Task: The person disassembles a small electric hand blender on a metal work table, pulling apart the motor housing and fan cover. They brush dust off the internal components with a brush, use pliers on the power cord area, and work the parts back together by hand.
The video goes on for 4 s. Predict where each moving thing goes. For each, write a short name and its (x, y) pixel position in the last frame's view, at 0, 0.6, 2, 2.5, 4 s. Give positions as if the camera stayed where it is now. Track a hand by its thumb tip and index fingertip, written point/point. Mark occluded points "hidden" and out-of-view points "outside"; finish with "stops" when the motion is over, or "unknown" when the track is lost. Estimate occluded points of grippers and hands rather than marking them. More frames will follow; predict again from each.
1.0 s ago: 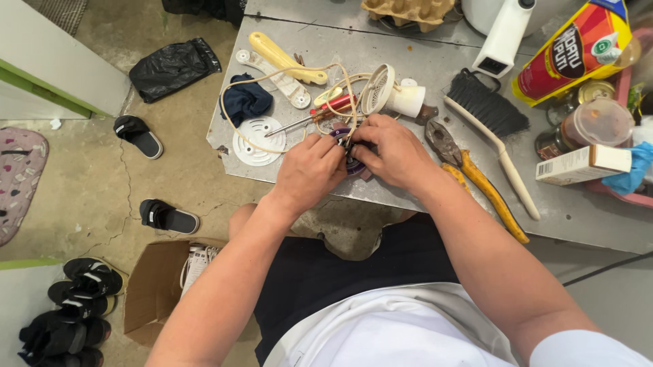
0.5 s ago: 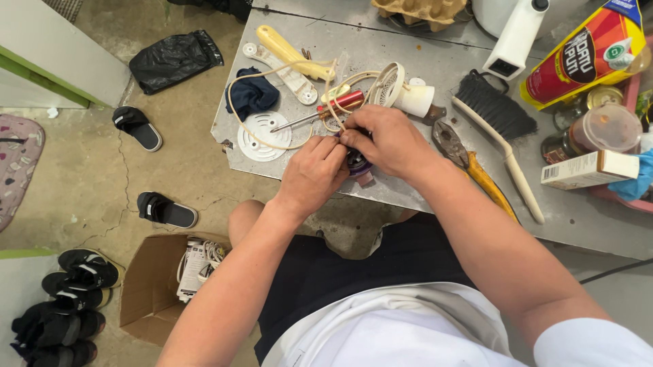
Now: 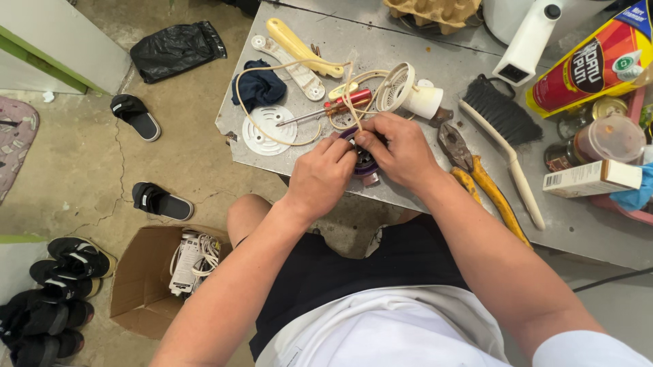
cream power cord: (350, 105) (352, 110) (353, 112) (354, 116) (363, 112)
left hand: (350, 165)/(349, 159) (351, 169)/(352, 157) (350, 172)/(354, 160) (357, 163)/(359, 155) (372, 166)/(365, 155)
right hand: (361, 137)/(362, 131) (364, 143)/(364, 134) (367, 150)/(365, 135) (369, 149)/(367, 138) (378, 137)/(373, 136)

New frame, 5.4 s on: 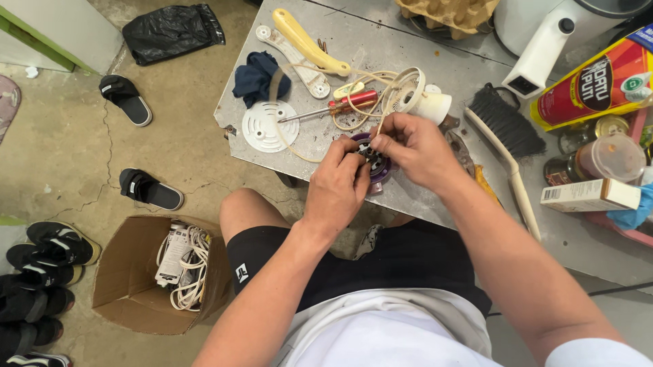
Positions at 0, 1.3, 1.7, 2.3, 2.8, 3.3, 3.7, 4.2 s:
cream power cord: (385, 113) (401, 133) (397, 130) (394, 130) (393, 124) (380, 124) (382, 128) (386, 128)
right hand: (374, 142)/(374, 141) (380, 168)/(373, 150) (375, 164)/(373, 153) (374, 163)/(373, 151) (377, 147)/(378, 147) (368, 153)/(370, 153) (372, 169)/(366, 152) (374, 160)/(367, 149)

